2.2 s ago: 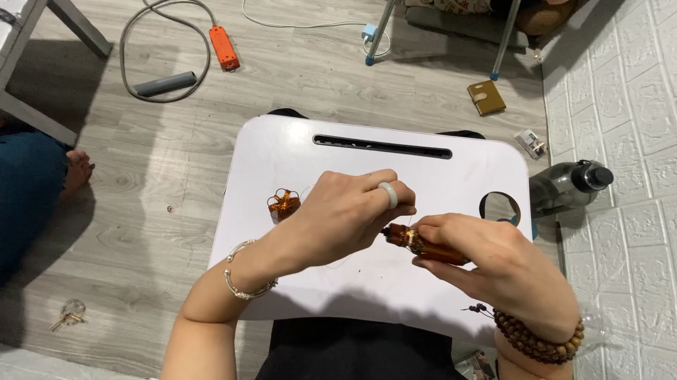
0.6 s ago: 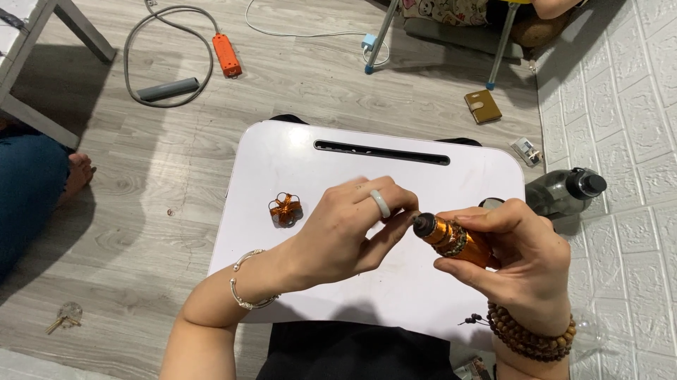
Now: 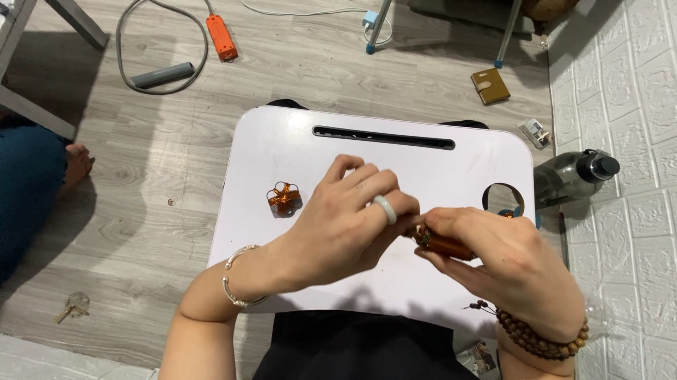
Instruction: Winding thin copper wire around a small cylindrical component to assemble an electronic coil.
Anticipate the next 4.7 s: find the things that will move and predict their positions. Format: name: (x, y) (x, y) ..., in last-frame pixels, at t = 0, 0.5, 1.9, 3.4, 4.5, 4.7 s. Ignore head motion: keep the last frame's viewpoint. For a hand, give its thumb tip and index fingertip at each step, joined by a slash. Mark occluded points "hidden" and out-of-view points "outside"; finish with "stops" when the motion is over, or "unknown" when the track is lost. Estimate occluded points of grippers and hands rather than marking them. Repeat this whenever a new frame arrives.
copper-wound cylindrical armature: (440, 242) (453, 210) (442, 260) (452, 233) (457, 215) (455, 212)
thin copper wire: (420, 213) (423, 216) (406, 202) (397, 220) (411, 241) (396, 240)
left hand: (412, 216)/(407, 211) (410, 223)/(411, 216) (418, 226)/(417, 216) (409, 230)/(413, 218) (385, 269)/(374, 275) (383, 312)/(348, 277)
right hand: (431, 258)/(435, 230) (433, 223)/(462, 196) (436, 285)/(441, 253) (435, 261)/(454, 209) (460, 215)/(447, 199) (460, 209)/(447, 195)

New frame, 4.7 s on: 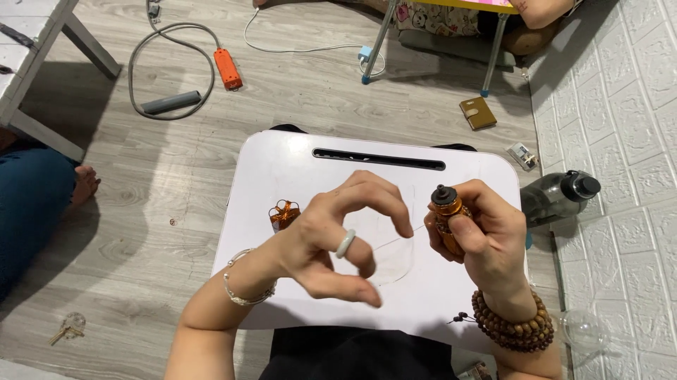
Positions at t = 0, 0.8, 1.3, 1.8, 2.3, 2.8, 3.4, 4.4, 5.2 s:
copper-wound cylindrical armature: (449, 217) (446, 212) (440, 216) (447, 237) (424, 273) (443, 228) (435, 223) (448, 224) (458, 209)
thin copper wire: (394, 242) (398, 236) (400, 233) (334, 274) (385, 246) (340, 200) (336, 192) (417, 241) hidden
left hand: (382, 308)/(350, 277) (412, 224)/(420, 204) (415, 221)/(423, 219) (410, 214)/(410, 214) (397, 259)/(395, 248) (414, 235)/(416, 237) (406, 226)/(413, 232) (408, 235)/(415, 221) (406, 230)/(422, 226)
right hand: (453, 215)/(442, 203) (444, 213)/(435, 196) (443, 218)/(428, 207) (455, 250)/(447, 214) (403, 292)/(415, 255) (418, 242)/(449, 209) (443, 236)/(423, 212) (431, 234)/(439, 207) (447, 216)/(453, 195)

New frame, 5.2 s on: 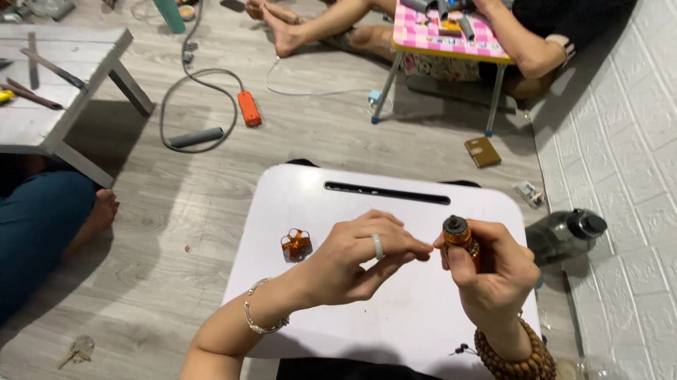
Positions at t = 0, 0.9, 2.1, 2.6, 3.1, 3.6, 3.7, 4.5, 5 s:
copper-wound cylindrical armature: (459, 242) (442, 244) (427, 274) (430, 255) (444, 248) (443, 253) (441, 253) (435, 290) (443, 255)
thin copper wire: hidden hidden (402, 245) (410, 246) (419, 247) (414, 248) (415, 250) (415, 262) (417, 257)
left hand: (410, 261)/(424, 257) (415, 256)/(415, 243) (392, 236)/(388, 232) (402, 249)/(410, 236) (403, 249)/(407, 243) (404, 255)/(405, 246) (405, 254)/(407, 248) (394, 247)/(405, 248) (408, 255)/(419, 249)
right hand: (449, 248)/(454, 228) (432, 251)/(436, 229) (415, 295)/(422, 258) (417, 270)/(426, 236) (425, 267)/(457, 233) (431, 280)/(452, 240) (434, 281)/(450, 241) (428, 314)/(433, 285) (430, 272)/(443, 239)

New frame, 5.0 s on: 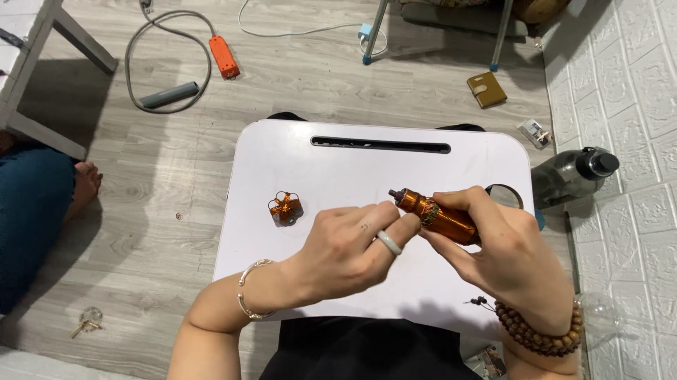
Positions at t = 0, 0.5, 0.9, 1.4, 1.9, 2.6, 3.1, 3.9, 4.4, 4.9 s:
copper-wound cylindrical armature: (440, 217) (452, 222) (429, 267) (449, 216) (456, 222) (445, 257) (443, 214) (453, 239) (442, 231) (451, 223)
thin copper wire: (411, 222) (413, 216) (407, 236) (352, 205) (376, 214) (412, 228) (337, 188) (351, 178) hidden hidden
left hand: (402, 221)/(414, 214) (402, 220)/(403, 212) (402, 225)/(402, 223) (414, 225)/(417, 220) (412, 232)/(414, 223) (400, 224)/(402, 218) (406, 217)/(414, 212) (410, 233)/(412, 233) (409, 223)/(420, 222) (413, 237)/(412, 240)
right hand: (426, 236)/(441, 200) (434, 248)/(460, 201) (426, 291)/(426, 258) (427, 231)/(452, 192) (442, 249)/(465, 199) (440, 293)/(439, 238) (424, 231)/(442, 192) (440, 268)/(453, 214) (432, 245)/(439, 207) (431, 240)/(455, 202)

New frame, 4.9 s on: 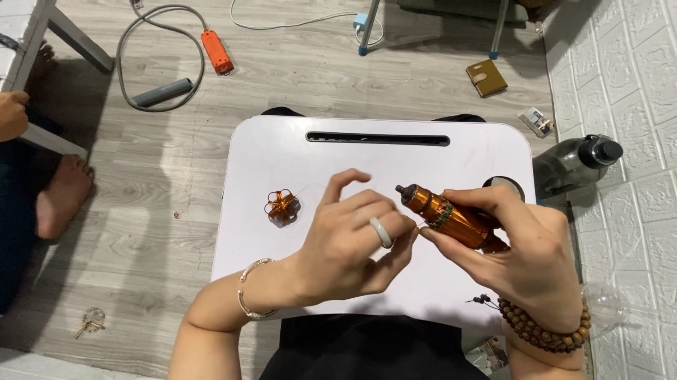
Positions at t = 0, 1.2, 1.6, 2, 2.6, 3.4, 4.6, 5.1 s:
copper-wound cylindrical armature: (450, 217) (438, 262) (439, 236) (427, 215) (433, 219) (430, 227) (424, 228) (428, 218)
thin copper wire: hidden (333, 183) (315, 191) (319, 181) (333, 165) (321, 182) hidden (291, 190)
left hand: (410, 233)/(409, 236) (410, 241)/(412, 238) (411, 233)/(416, 234) (409, 220)/(398, 215) (403, 232)/(407, 227) (400, 242)/(412, 230) (391, 253)/(395, 239) (396, 244)/(392, 238)
right hand: (429, 235)/(453, 195) (424, 275)/(425, 243) (425, 253)/(431, 215) (420, 229)/(430, 201) (408, 234)/(413, 213) (407, 233)/(417, 238) (405, 231)/(408, 235) (408, 223)/(407, 212)

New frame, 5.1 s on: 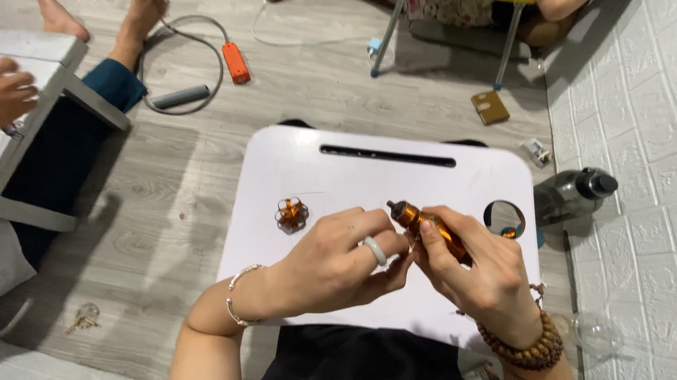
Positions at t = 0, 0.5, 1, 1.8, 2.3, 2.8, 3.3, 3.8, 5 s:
copper-wound cylindrical armature: (436, 232) (423, 232) (421, 231) (431, 232) (441, 226) (455, 242) (455, 244) (449, 255) (448, 240)
thin copper wire: (310, 194) (313, 189) (316, 184) (401, 222) (415, 234) (429, 246) (427, 243) (415, 231) (418, 241)
small copper coil with black loops: (291, 214) (291, 214) (291, 214) (291, 214) (293, 226) (280, 242) stops
left hand: (405, 254)/(402, 247) (403, 259)/(406, 248) (398, 252)/(403, 244) (388, 212)/(383, 227) (409, 240)/(417, 222) (417, 256)/(419, 250) (412, 256)/(420, 247) (406, 240)/(404, 239) (407, 242)/(402, 242)
right hand: (416, 235)/(417, 224) (417, 251)/(420, 220) (416, 249)/(423, 219) (413, 245)/(426, 215) (421, 235)/(443, 210) (431, 258)/(474, 227) (439, 271)/(473, 216) (440, 285)/(454, 229) (433, 271)/(469, 222)

